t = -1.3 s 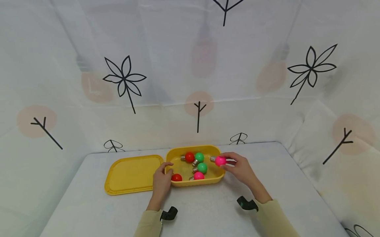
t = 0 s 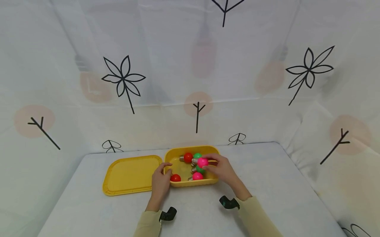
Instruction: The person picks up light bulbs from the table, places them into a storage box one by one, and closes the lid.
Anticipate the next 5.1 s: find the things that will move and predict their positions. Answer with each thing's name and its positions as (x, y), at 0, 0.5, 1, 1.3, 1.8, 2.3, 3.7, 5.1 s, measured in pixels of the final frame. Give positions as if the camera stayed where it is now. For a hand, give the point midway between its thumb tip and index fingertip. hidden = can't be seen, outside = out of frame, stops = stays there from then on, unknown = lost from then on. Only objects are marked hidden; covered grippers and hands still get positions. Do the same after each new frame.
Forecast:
pink light bulb: (201, 163) (198, 162) (193, 161) (189, 161) (186, 160) (183, 157) (182, 156) (183, 160)
right hand: (207, 163) (204, 163) (198, 163) (194, 162) (192, 160) (188, 157) (189, 155) (189, 161)

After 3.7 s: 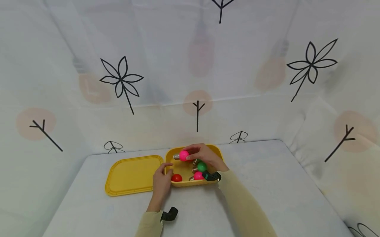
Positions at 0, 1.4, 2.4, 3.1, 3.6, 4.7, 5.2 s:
pink light bulb: (183, 155) (184, 160) (184, 166) (188, 169) stops
left hand: (177, 168) (177, 168) (177, 168) (177, 167) (176, 165) (146, 174) (121, 180)
right hand: (190, 155) (189, 160) (189, 165) (191, 159) (193, 154) (179, 175) (169, 178)

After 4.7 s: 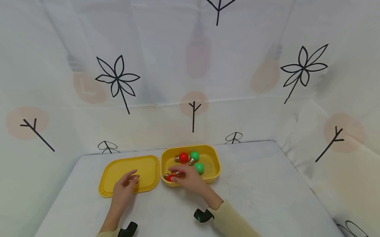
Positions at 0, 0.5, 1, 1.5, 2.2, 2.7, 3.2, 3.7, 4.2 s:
yellow box lid: (129, 175) (129, 175) (129, 175) (129, 175) (129, 175) (129, 177) (126, 178) (120, 176) (117, 174)
left hand: (141, 175) (116, 181) (103, 183) (102, 181) (103, 180) (98, 187) (93, 188) (86, 186) (82, 187)
right hand: (175, 175) (165, 179) (152, 190) (149, 192) (148, 193) (149, 193) (148, 191) (146, 187) (147, 182)

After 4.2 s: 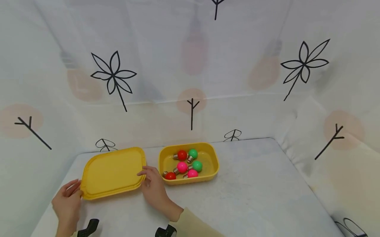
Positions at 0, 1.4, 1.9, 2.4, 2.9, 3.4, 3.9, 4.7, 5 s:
yellow box lid: (114, 172) (116, 165) (116, 164) (117, 164) (116, 162) (116, 159) (115, 165) (121, 168) (122, 168)
left hand: (80, 185) (83, 179) (84, 177) (87, 175) (85, 171) (85, 168) (83, 174) (90, 174) (92, 176)
right hand: (145, 180) (154, 161) (155, 160) (156, 157) (155, 158) (156, 156) (156, 157) stops

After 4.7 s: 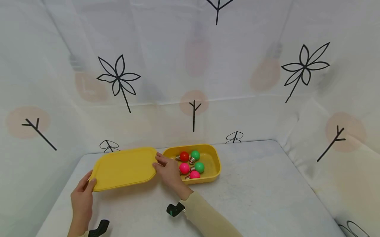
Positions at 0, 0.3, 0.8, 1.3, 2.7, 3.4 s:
yellow box lid: (125, 169) (126, 168) (129, 167) (134, 166) (164, 165) (177, 165)
left hand: (95, 174) (97, 176) (99, 176) (105, 173) (139, 173) (153, 172)
right hand: (159, 159) (160, 160) (161, 157) (166, 157) (194, 158) (209, 157)

